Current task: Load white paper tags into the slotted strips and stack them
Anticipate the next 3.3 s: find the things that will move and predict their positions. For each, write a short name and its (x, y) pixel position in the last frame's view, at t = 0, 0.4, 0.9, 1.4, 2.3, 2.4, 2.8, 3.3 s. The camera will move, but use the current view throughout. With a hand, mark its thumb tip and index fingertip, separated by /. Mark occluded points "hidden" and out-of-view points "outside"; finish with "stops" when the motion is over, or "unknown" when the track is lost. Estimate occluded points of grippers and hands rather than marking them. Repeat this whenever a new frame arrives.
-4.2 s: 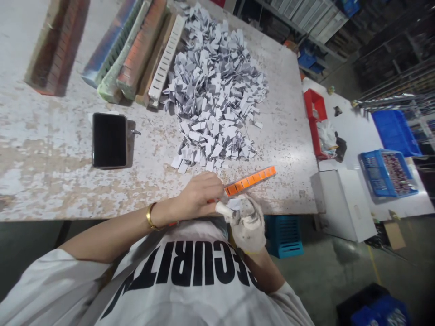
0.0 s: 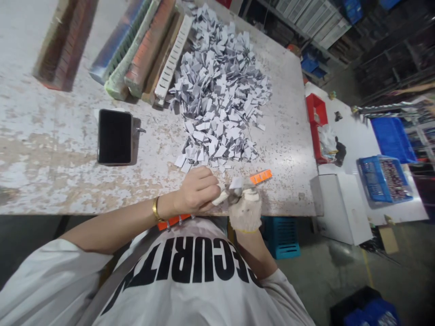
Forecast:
white paper tags: (234, 192) (233, 191) (232, 189) (233, 195) (219, 199) (220, 201) (222, 195) hidden
left hand: (222, 193)/(209, 201) (234, 189)/(221, 190) (238, 196)/(221, 200) (221, 204)/(212, 194) (209, 215)/(212, 201) (210, 216)/(212, 200) (212, 177)/(210, 173) (218, 156)/(224, 150)

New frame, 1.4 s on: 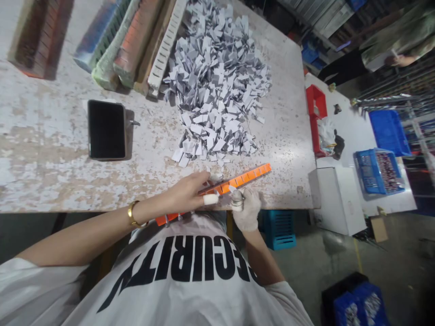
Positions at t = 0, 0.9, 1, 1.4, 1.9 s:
white paper tags: (232, 189) (218, 194) (218, 195) (221, 189) hidden
left hand: (220, 198)/(211, 189) (208, 210)/(211, 195) (209, 211)/(211, 195) (210, 171)/(209, 167) (217, 149)/(222, 143)
right hand: (238, 191)/(237, 199) (223, 189)/(227, 196) (223, 188)/(227, 196) (230, 191)/(229, 188) (245, 186)/(242, 195)

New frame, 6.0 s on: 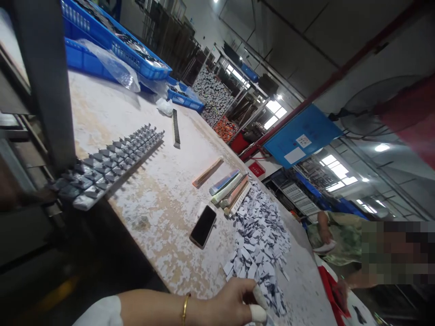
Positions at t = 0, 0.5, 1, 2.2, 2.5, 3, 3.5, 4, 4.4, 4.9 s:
left hand: outside/(266, 316) outside/(264, 325) outside/(264, 325) outside outside unknown

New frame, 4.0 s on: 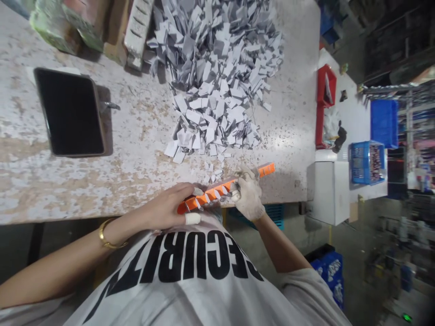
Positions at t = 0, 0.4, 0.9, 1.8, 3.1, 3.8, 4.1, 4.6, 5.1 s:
orange slotted strip: (212, 194) (212, 195) (208, 195) (200, 198) (200, 198) (200, 196) (201, 196) (202, 198) (198, 201)
white paper tags: hidden hidden hidden (207, 135) (228, 186) (228, 187) (228, 185) (230, 187) (224, 189)
left hand: (203, 220)/(200, 203) (203, 219)/(200, 201) (195, 216)/(193, 205) (205, 141)/(207, 133) (205, 201)/(207, 199) (204, 202)/(204, 201) (203, 201)/(204, 199) (203, 202)/(203, 201) (198, 205)/(196, 205)
right hand: (233, 185)/(232, 188) (237, 186)/(234, 182) (233, 187)/(228, 189) (251, 185)/(245, 180) (235, 190)/(237, 194) (229, 186)/(233, 191) (230, 185)/(231, 189) (231, 184)/(233, 190) (226, 189)/(229, 192)

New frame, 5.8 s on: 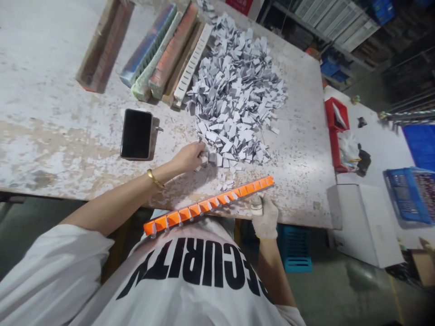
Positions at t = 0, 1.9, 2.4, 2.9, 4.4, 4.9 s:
white paper tags: (206, 152) (241, 181) (249, 196) hidden (245, 193) (243, 193)
left hand: (198, 159)/(203, 157) (237, 185)/(227, 190) (243, 200)/(228, 206) (236, 183)/(228, 185) (228, 211)/(221, 200) (225, 210)/(225, 200)

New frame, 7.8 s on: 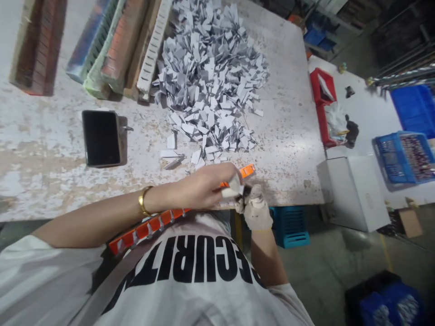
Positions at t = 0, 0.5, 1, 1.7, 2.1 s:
white paper tags: (239, 188) (232, 185) (227, 184) (228, 190) (225, 187)
left hand: (234, 189)/(234, 191) (214, 194)/(209, 185) (205, 208)/(207, 197) (203, 207)/(207, 198) (199, 206)/(196, 201)

